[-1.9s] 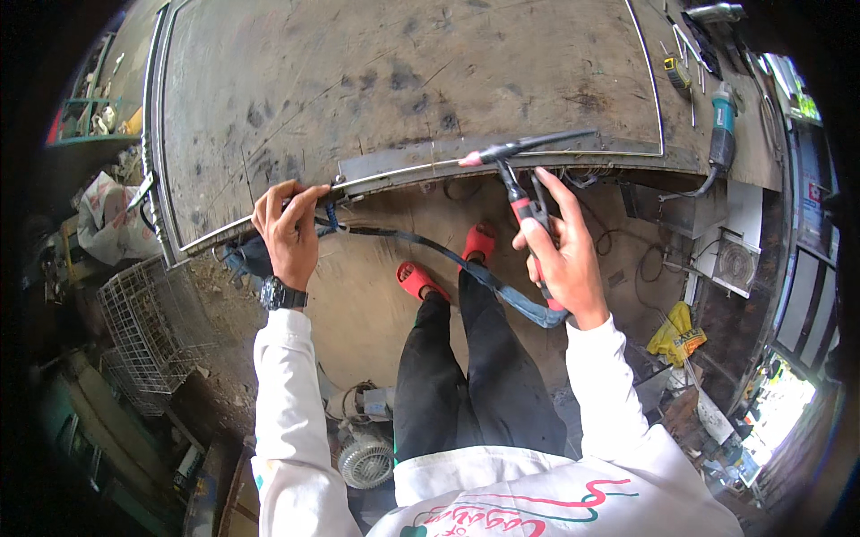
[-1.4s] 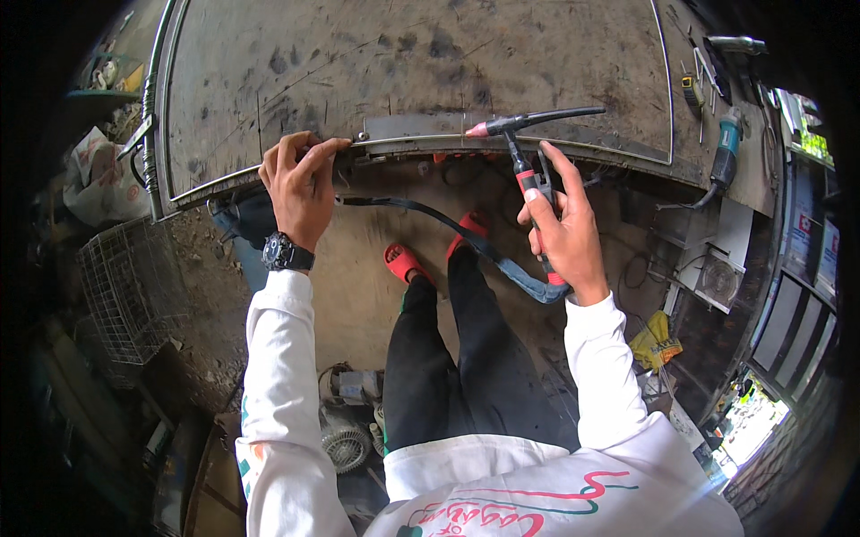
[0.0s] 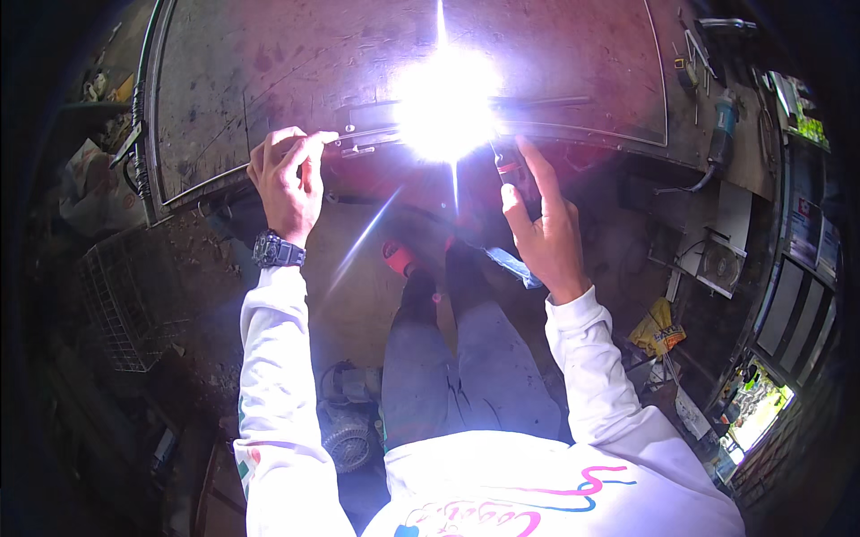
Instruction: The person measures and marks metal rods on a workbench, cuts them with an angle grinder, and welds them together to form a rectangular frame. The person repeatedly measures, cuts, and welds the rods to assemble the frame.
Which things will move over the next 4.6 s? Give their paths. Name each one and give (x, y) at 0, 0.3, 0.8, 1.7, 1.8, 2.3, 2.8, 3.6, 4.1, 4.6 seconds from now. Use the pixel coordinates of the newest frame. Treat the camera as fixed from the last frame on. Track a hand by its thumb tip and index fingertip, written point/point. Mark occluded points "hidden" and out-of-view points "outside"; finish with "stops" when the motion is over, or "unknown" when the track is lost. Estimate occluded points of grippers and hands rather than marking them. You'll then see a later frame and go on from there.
red and black TIG welding torch: (508, 166) (523, 163) (510, 166) (519, 148) (518, 146) (518, 141) (645, 163) (666, 121) (694, 119) hidden
rectangular frame of thin metal rods: (390, 129) (416, 125) (414, 125) (412, 125) (412, 125) (413, 125) (420, 130) hidden hidden hidden
right hand: (510, 190)/(526, 136) (522, 185)/(545, 133) (513, 185)/(530, 132) (525, 166)/(532, 117) (525, 163)/(527, 115) (529, 157)/(525, 111) (637, 168)/(634, 160) (650, 118)/(647, 120) (670, 122)/(677, 133) unknown

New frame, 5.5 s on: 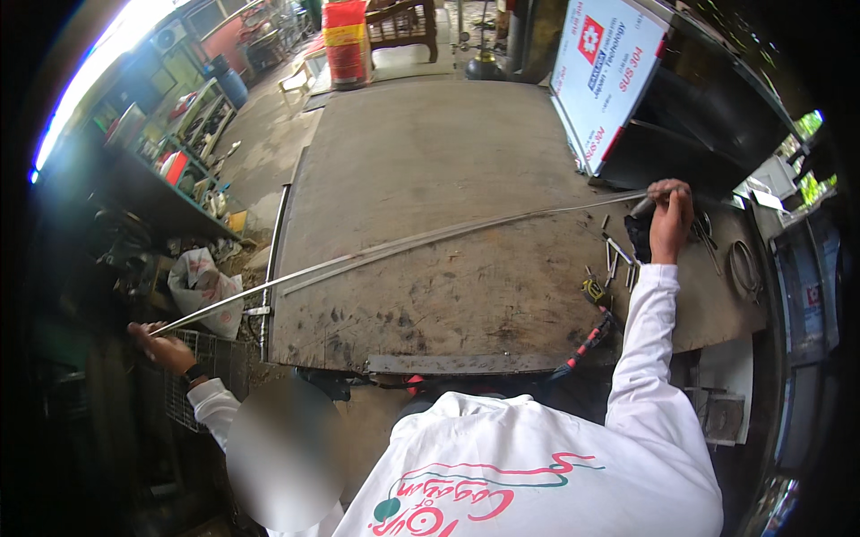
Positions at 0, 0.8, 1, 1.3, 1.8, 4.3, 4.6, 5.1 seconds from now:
rectangular frame of thin metal rods: (410, 243) (442, 214) (411, 154) (455, 95) (443, 225) outside outside outside
left hand: (134, 326)/(145, 317) (128, 271)/(138, 270) (119, 253)/(114, 251) (169, 195)/(174, 203) (147, 382)/(145, 296) (455, 461)/(453, 460) (486, 464)/(484, 459) (540, 464)/(524, 466)
right hand: (675, 187)/(669, 189) (589, 242)/(580, 242) (630, 174)/(622, 171) (740, 49)/(749, 37) (584, 256)/(608, 219) outside outside outside

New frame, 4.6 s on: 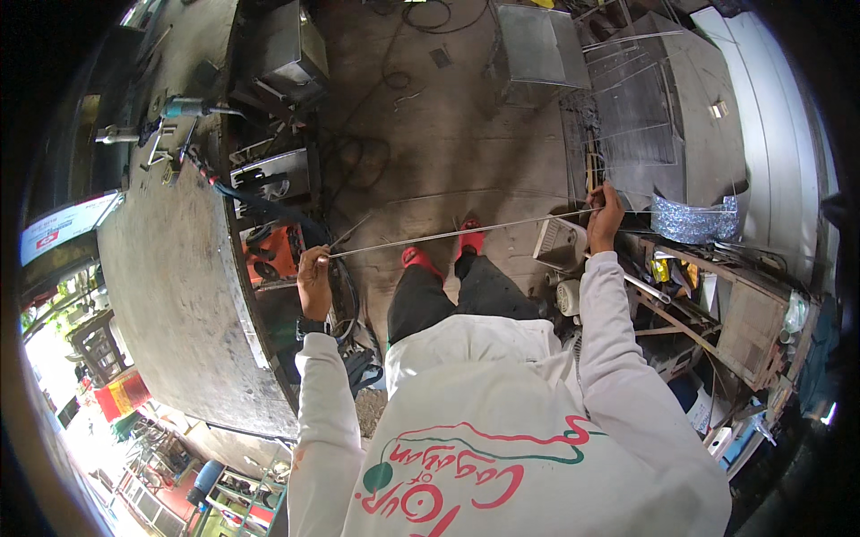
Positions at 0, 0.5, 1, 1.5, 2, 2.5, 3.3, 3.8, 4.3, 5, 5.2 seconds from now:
rectangular frame of thin metal rods: (460, 231) (457, 186) (453, 183) (439, 186) (432, 193) (436, 191) (455, 164) (467, 169) (470, 170) (450, 210) (443, 213)
left hand: (320, 256)/(325, 253) (305, 192)/(320, 207) (295, 142)/(310, 168) (305, 113)/(311, 138) (318, 99)/(323, 126) (336, 84)/(333, 113) (298, 182)/(318, 185) (298, 178)/(318, 182) (300, 173)/(318, 189) (320, 119)/(323, 150) (326, 111)/(325, 142)
right hand: (607, 181)/(595, 190) (612, 153)/(596, 172) (604, 193)/(590, 215) (585, 229)/(563, 249) (568, 259)/(546, 275) (562, 267)/(537, 280) (607, 132)/(590, 137) (606, 153)/(596, 150) (603, 152)/(593, 153) (584, 254)/(568, 260) (572, 270)/(557, 277)

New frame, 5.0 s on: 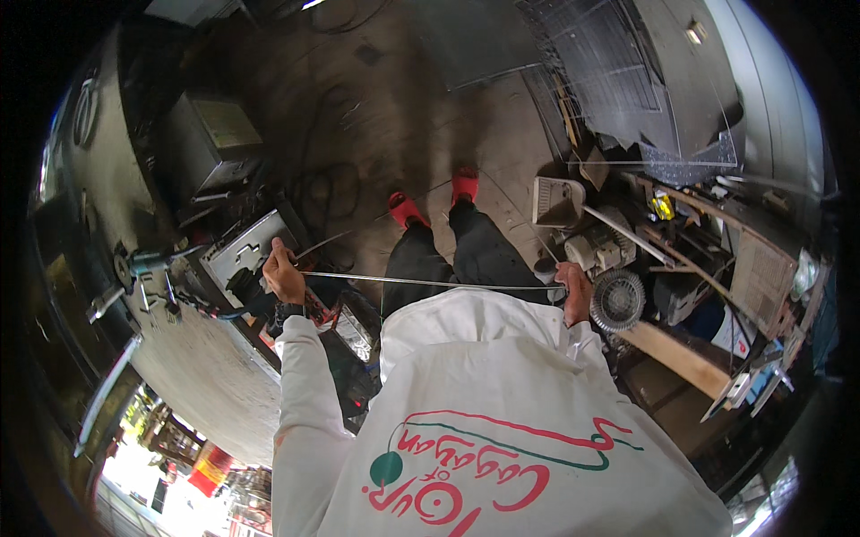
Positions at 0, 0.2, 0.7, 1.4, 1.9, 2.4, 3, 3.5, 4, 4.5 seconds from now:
rectangular frame of thin metal rods: (430, 282) (424, 285) (417, 284) (414, 278) (415, 275) (426, 247) (446, 242) (439, 239) (420, 246) (374, 330)
left hand: (273, 239)/(291, 261) (273, 227)/(289, 251) (277, 204)/(288, 232) (284, 178)/(290, 206) (294, 167)/(296, 198) (277, 290)/(298, 303) (342, 293)/(334, 291) (386, 276)/(377, 278) (518, 221)/(502, 205) (408, 293)/(406, 286)
right hand: (572, 265)/(558, 272) (564, 283)/(551, 292) (550, 300)/(539, 304) (538, 311)/(527, 316) (535, 315)/(524, 320) (559, 183)/(550, 171) (571, 175)/(560, 166) (556, 173)/(550, 171) (551, 172)/(533, 157) (563, 212)/(554, 204)

